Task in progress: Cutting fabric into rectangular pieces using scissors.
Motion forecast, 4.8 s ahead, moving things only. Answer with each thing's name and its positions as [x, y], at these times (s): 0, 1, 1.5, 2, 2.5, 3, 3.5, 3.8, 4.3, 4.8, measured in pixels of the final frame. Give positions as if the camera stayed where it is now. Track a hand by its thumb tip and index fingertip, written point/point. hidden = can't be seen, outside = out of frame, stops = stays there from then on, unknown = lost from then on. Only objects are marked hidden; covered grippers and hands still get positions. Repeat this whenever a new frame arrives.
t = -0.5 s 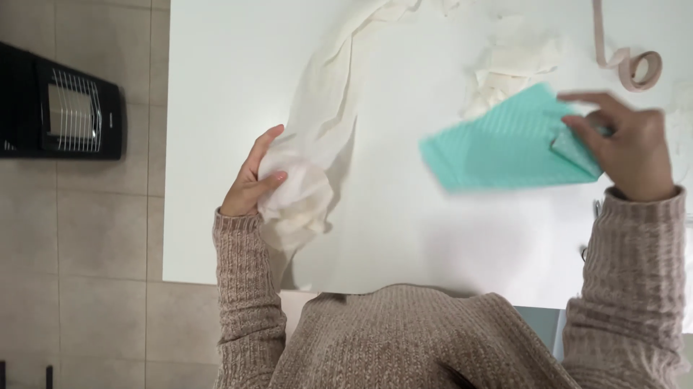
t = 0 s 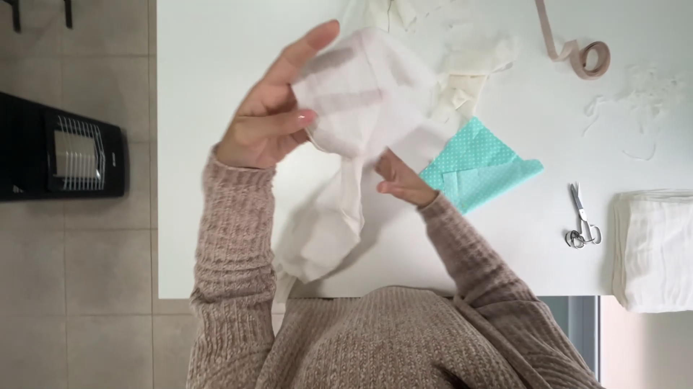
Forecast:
long white fabric strip: [355, 119] [348, 111] [348, 125] [342, 176] [366, 186] [327, 164] [297, 116] [341, 89] [364, 92] [372, 110]
left hand: [313, 122]/[322, 25] [350, 152]/[346, 137] [351, 77]/[381, 86] [311, 47]/[301, 33] [351, 228]/[356, 227] [251, 85]/[263, 68] [160, 55]/[176, 26] [215, 54]/[236, 44] [245, 36]/[258, 55] [240, 20]/[256, 45]
right hand: [381, 185]/[367, 150] [393, 31]/[385, 26] [391, 123]/[393, 95] [389, 183]/[387, 184] [381, 170]/[374, 156] [375, 242]/[357, 222] [433, 187]/[429, 182] [469, 166]/[461, 159] [536, 111]/[524, 114] [558, 114]/[547, 127]

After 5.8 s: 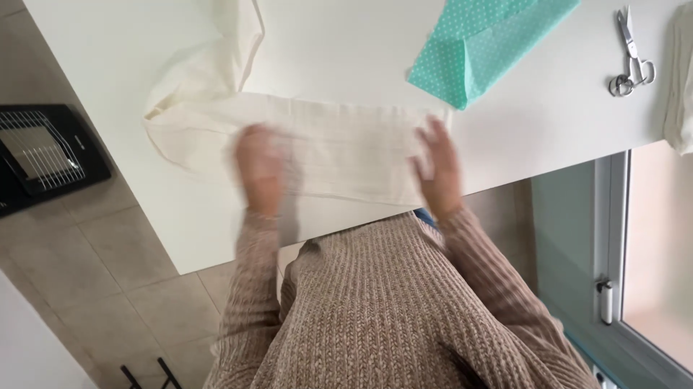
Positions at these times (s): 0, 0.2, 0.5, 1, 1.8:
long white fabric strip: [309, 146] [276, 146] [291, 147] [351, 175] [328, 138]
left hand: [279, 141]/[273, 130] [341, 153]/[341, 124] [359, 155]/[360, 125] [255, 127]/[233, 116] [147, 85]/[159, 67]
right hand: [410, 156]/[416, 131] [386, 164]/[393, 133] [419, 162]/[426, 131] [490, 164]/[499, 137] [474, 170]/[495, 141]

